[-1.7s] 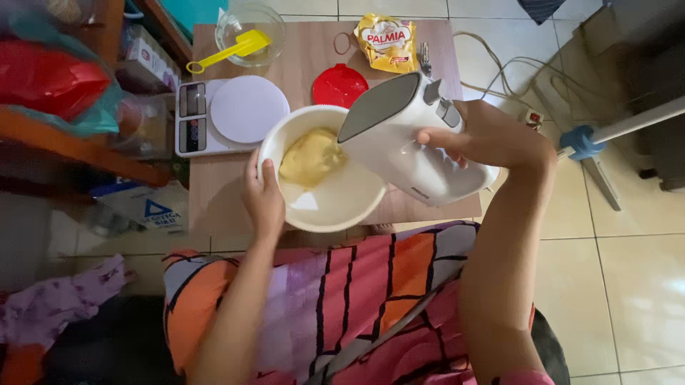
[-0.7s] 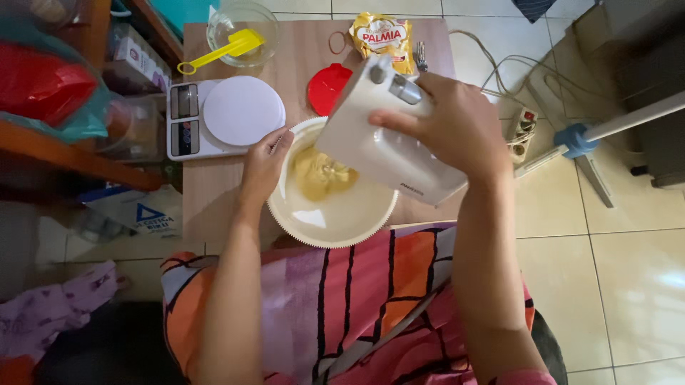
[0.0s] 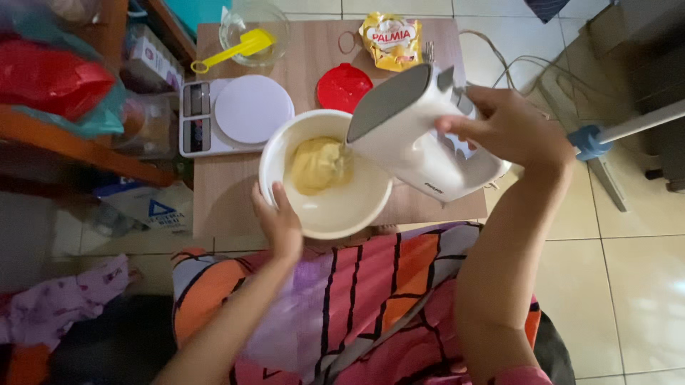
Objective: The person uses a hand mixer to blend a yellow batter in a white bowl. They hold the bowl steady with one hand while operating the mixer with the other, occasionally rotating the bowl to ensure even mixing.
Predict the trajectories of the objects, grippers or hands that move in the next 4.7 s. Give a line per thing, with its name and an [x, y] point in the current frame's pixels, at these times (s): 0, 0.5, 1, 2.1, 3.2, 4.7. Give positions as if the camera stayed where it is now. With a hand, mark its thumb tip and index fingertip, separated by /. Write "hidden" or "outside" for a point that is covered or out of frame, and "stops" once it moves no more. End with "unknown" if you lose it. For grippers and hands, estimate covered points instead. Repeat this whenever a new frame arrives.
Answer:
white electric hand mixer: [423, 136] [434, 131] [413, 136] [416, 142] [387, 129] [408, 144]
white mixing bowl with yellow batter: [325, 174] [342, 170] [345, 173] [334, 165] [349, 177] [347, 171]
left hand: [274, 185]/[256, 182] [288, 139]/[288, 129] [287, 126]/[295, 125] [280, 161]/[269, 149] [298, 126]/[316, 122] [291, 135]/[298, 127]
right hand: [437, 124]/[485, 132] [449, 118]/[497, 129] [419, 139]/[473, 130] [424, 148]/[449, 149] [366, 134]/[380, 74] [392, 149]/[422, 127]

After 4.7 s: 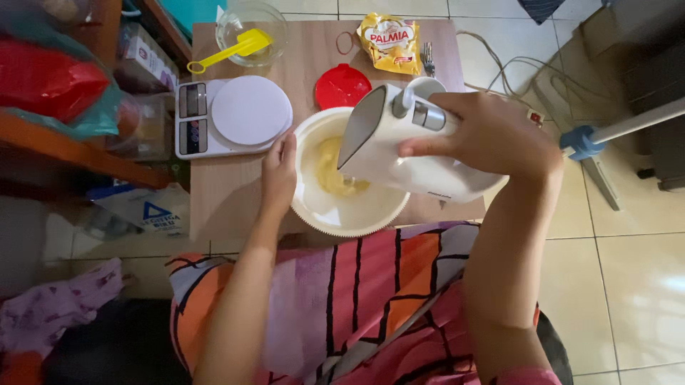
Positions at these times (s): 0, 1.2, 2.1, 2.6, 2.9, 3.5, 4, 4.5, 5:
white electric hand mixer: [412, 145] [417, 139] [433, 135] [435, 136] [421, 145] [422, 143] [427, 133] [434, 131] [386, 126]
white mixing bowl with yellow batter: [348, 172] [334, 167] [341, 172] [339, 178] [335, 177] [325, 170] [341, 169] [339, 177] [339, 179]
left hand: [291, 137]/[297, 128] [281, 156]/[272, 150] [298, 144]/[291, 129] [297, 135]/[298, 127] [278, 176]/[258, 169] [270, 180]/[260, 173] [285, 148]/[283, 137] [296, 131]/[298, 127] [295, 126]/[308, 122]
right hand: [396, 151]/[425, 128] [426, 138]/[454, 145] [441, 113]/[481, 145] [443, 119]/[482, 142] [421, 146]/[464, 160] [433, 127]/[484, 170] [432, 115]/[476, 155] [437, 112]/[491, 150] [361, 119]/[412, 121]

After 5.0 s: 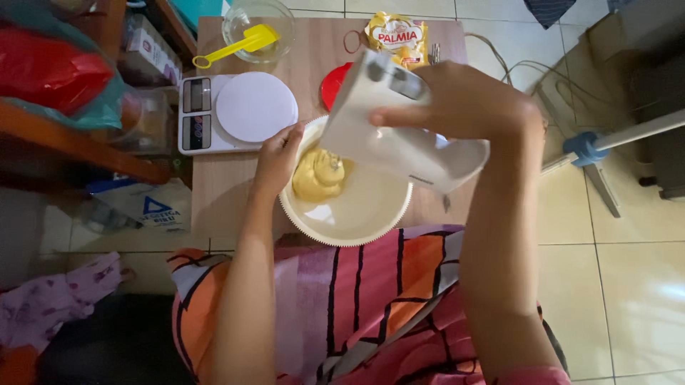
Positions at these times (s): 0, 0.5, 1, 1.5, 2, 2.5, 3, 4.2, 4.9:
white electric hand mixer: [396, 128] [360, 120] [390, 85] [412, 89] [396, 98] [396, 101] [400, 99] [407, 100] [402, 95]
white mixing bowl with yellow batter: [346, 181] [348, 183] [350, 175] [352, 174] [354, 174] [350, 170] [358, 167] [352, 166] [349, 153]
left hand: [300, 125]/[313, 121] [276, 179]/[267, 174] [287, 170]/[282, 159] [296, 133]/[298, 155] [268, 143]/[287, 137] [284, 186]/[277, 178] [291, 159]/[305, 158] [231, 211]/[218, 210] [294, 171]/[276, 144]
right hand: [371, 121]/[422, 124] [322, 111]/[363, 84] [339, 69]/[391, 35] [423, 19]/[435, 70] [391, 25]/[406, 77] [404, 28]/[410, 70] [413, 26]/[405, 59] [430, 33]/[422, 64] [435, 33]/[424, 69]

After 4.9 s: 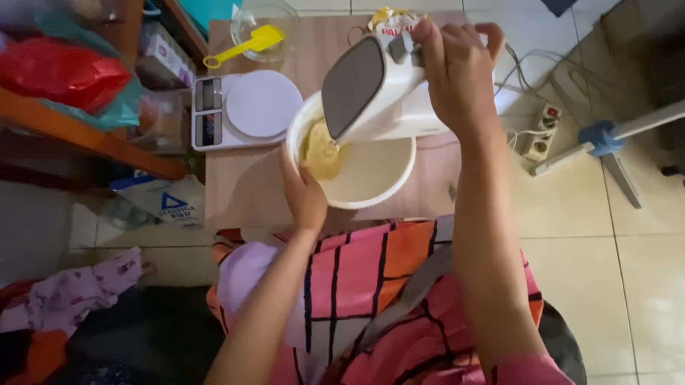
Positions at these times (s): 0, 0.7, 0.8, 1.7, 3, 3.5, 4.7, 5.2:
white electric hand mixer: [398, 88] [396, 92] [388, 96] [385, 113] [382, 112] [369, 118] [367, 121] [370, 124]
white mixing bowl with yellow batter: [351, 148] [369, 162] [370, 163] [362, 161] [365, 169] [358, 170] [366, 165] [364, 167]
left hand: [300, 167]/[283, 142] [317, 128]/[323, 114] [314, 127]/[319, 116] [311, 190]/[306, 186] [297, 129]/[307, 128] [272, 177]/[296, 157] [284, 160]/[296, 155] [318, 198]/[315, 193]
right hand: [426, 25]/[420, 61] [415, 25]/[411, 60] [395, 27]/[405, 68] [425, 42]/[396, 69] [395, 42]/[374, 76] [341, 66]/[328, 91] [339, 71]/[342, 92] [359, 65]/[369, 90]

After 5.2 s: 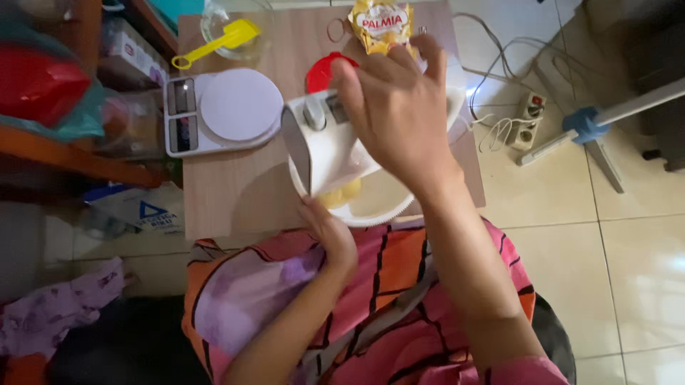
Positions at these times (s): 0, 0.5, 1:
left hand: [307, 200]/[303, 194] [286, 171]/[309, 157] [281, 150]/[314, 154]
right hand: [344, 65]/[356, 91] [333, 69]/[350, 95] [309, 94]/[354, 123]

